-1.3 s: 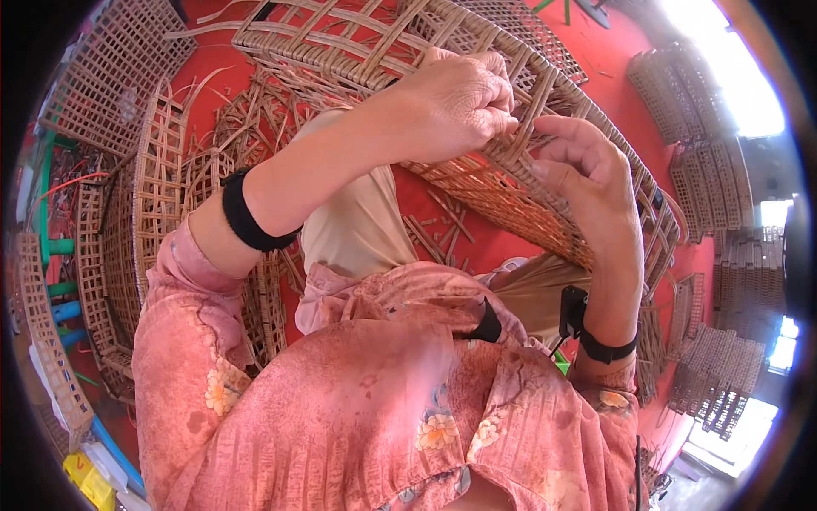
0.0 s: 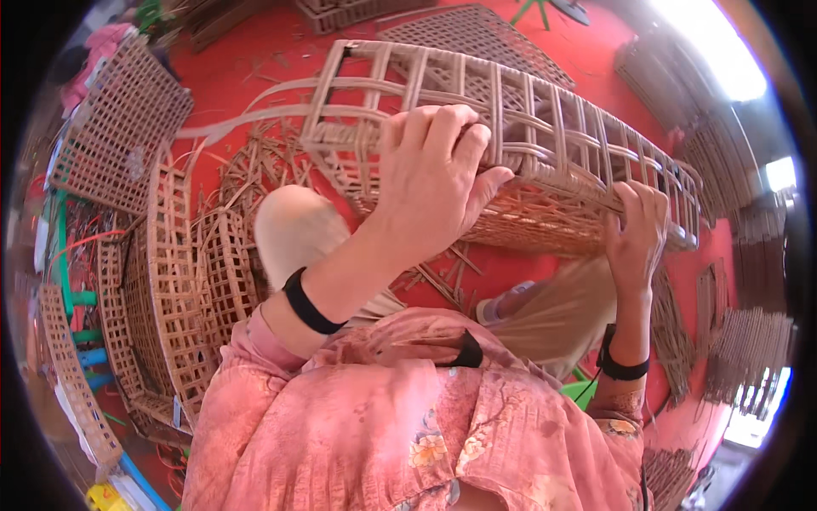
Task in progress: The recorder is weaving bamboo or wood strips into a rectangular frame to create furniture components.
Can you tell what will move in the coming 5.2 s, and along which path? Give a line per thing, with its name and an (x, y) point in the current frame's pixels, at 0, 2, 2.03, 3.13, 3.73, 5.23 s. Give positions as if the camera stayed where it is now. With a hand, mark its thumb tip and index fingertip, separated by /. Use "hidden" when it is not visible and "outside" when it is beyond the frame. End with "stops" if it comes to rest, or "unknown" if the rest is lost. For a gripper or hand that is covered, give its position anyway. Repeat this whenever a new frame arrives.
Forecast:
long woven lattice frame: (511, 147) (523, 188) (523, 188) (478, 166) (459, 157) (537, 183)
long doubled weaving strip: (249, 119) (257, 161) (256, 162) (366, 142) (378, 141) hidden
left hand: (502, 169)/(476, 129) (481, 193)/(491, 174) (481, 195)/(490, 175) (321, 103)/(316, 102) (328, 118)/(314, 116) (302, 61)/(300, 88)
right hand: (612, 214)/(614, 182) (495, 246)/(518, 197) (496, 246)/(518, 201) (455, 215)/(452, 172) (437, 211)/(443, 168) (367, 179)/(385, 164)

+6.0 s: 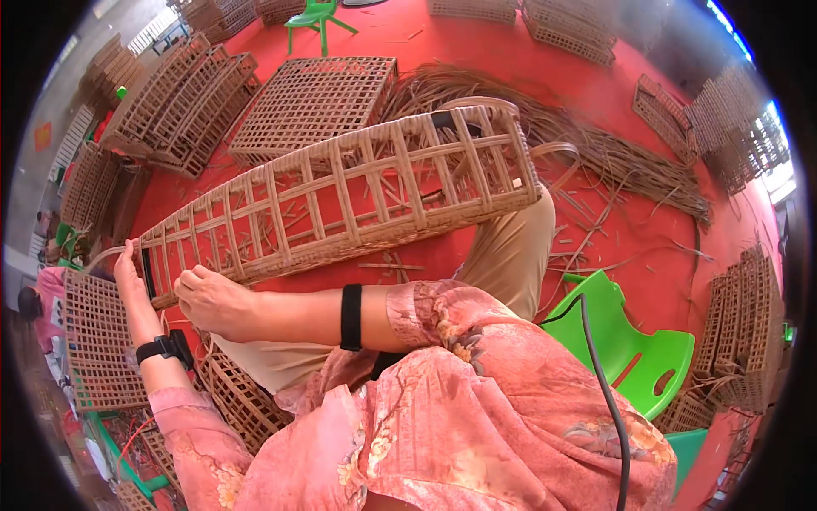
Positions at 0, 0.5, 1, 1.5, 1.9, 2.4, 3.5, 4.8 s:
long woven lattice frame: (351, 194) (321, 212) (349, 206) (328, 208) (327, 237) (339, 216) (327, 208) (327, 208)
long doubled weaving strip: (105, 254) (87, 278) (105, 262) (93, 271) (541, 179) (607, 175) (521, 182) (519, 204)
left hand: (127, 239)/(135, 237) (113, 262)/(116, 258) (136, 243)/(144, 242) (138, 266)/(147, 268) (113, 286)/(119, 287) (116, 261)/(126, 270) (363, 248)/(370, 253) (452, 198)/(459, 178)
right hand: (208, 321)/(194, 299) (196, 346)/(188, 333) (309, 360)/(259, 332) (551, 176)/(548, 161) (519, 197)/(505, 181) (702, 160)/(703, 153) (627, 203)/(628, 171) (564, 205)/(568, 217)

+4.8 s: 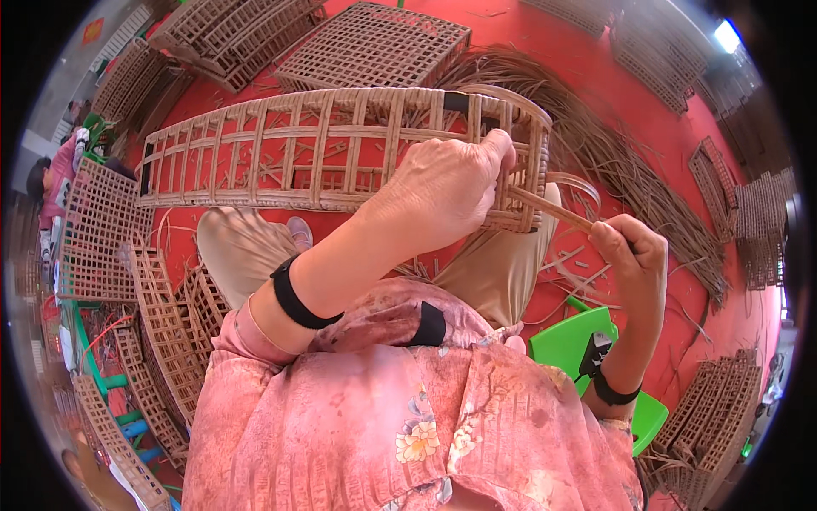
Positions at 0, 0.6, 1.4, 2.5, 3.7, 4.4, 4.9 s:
long woven lattice frame: (351, 151) (351, 151) (351, 151) (351, 158) (336, 155) stops
long doubled weaving strip: (551, 208) (527, 195) (483, 181) (411, 166) (344, 157) (351, 163) (337, 161)
left hand: (482, 178)/(497, 159) (447, 176)/(451, 162) (374, 159)/(376, 145) (297, 160)/(301, 144) (235, 160)/(241, 139) (250, 181)/(259, 159) (244, 165)/(242, 144)
right hand: (597, 227)/(596, 241) (582, 203)/(584, 212) (581, 206)/(584, 209) (563, 188)/(572, 192) (545, 179)/(553, 184) (556, 184)/(563, 189) (548, 190)/(550, 184)

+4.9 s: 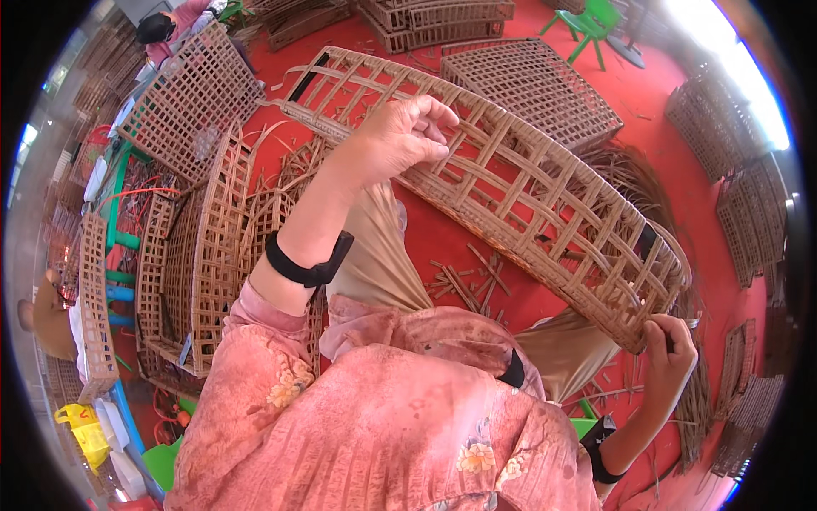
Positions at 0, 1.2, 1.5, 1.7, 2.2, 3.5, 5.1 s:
long woven lattice frame: (498, 179) (429, 165) (456, 166) stops
long doubled weaving strip: (536, 208) (326, 71) (457, 119) (463, 137) (470, 203) (450, 193) (436, 154)
right hand: (653, 325)/(656, 321) (296, 76)/(312, 66) outside (531, 288)/(506, 289) (519, 296)/(503, 302) (511, 278)/(504, 275) (436, 164)/(439, 169)

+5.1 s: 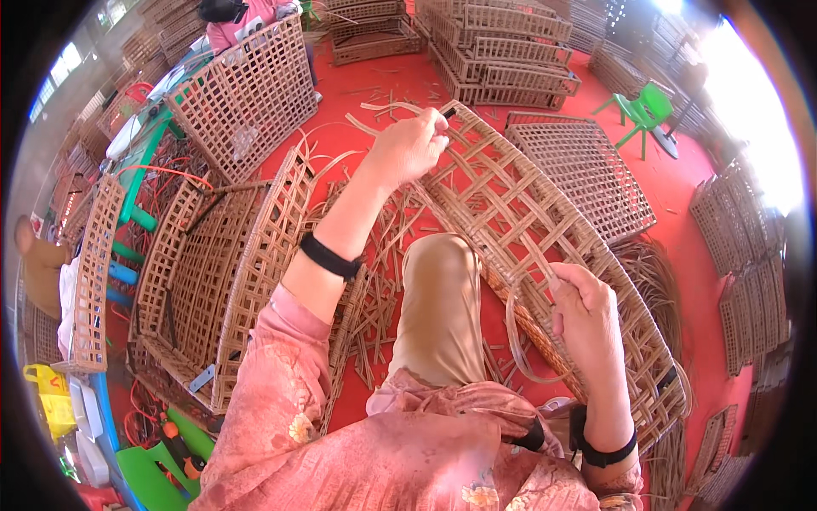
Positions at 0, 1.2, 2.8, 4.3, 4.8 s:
long woven lattice frame: (543, 243) (570, 278) (627, 356) (623, 352) (615, 353)
long doubled weaving strip: (530, 249) (295, 109) (567, 326) stops
long doubled weaving strip: (686, 387) hidden (687, 444) (662, 404) (660, 385)
left hand: (442, 141)/(437, 128) (262, 45)/(260, 44) (666, 442)/(660, 433) (662, 378)/(668, 370) (651, 357)/(653, 350)
right hand: (557, 279)/(550, 279) (538, 341)/(541, 313) unknown

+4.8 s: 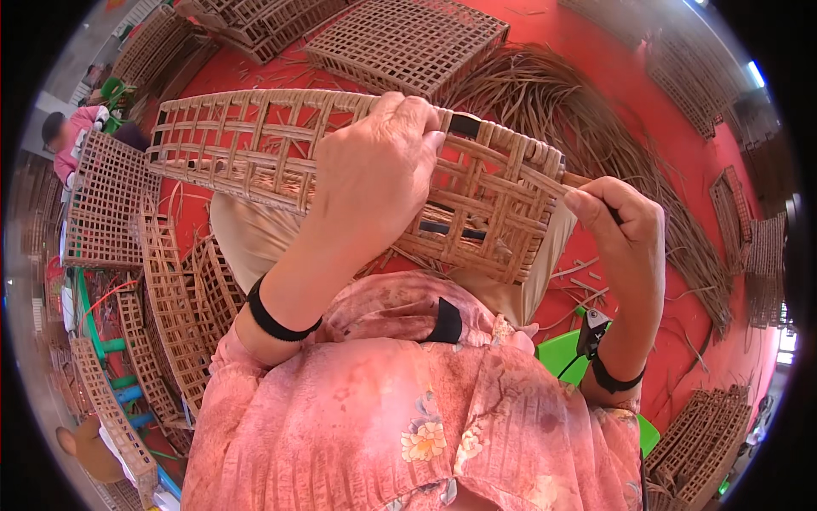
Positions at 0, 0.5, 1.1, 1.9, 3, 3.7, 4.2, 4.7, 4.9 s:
long woven lattice frame: (364, 172) (358, 170) (350, 166) (334, 162) (309, 164) (301, 164) stops
long doubled weaving strip: (511, 164) (492, 161) (451, 154) (412, 136) (368, 130) (368, 131) (368, 130) (363, 130) (358, 131)
left hand: (437, 140)/(435, 130) (412, 120)/(406, 108) (353, 124)/(347, 118) (302, 115)/(301, 101) (258, 115)/(247, 114) (263, 118)/(259, 110) (265, 116)/(264, 103) (261, 123)/(264, 113) (249, 120)/(251, 110)
right hand: (571, 194)/(579, 199) (561, 195)/(572, 196) (561, 189)/(572, 189) (564, 183)/(567, 176) (556, 174)/(562, 174) (575, 182)/(578, 181) (579, 195)/(576, 181) (571, 178)/(569, 162) (553, 172)/(552, 162)

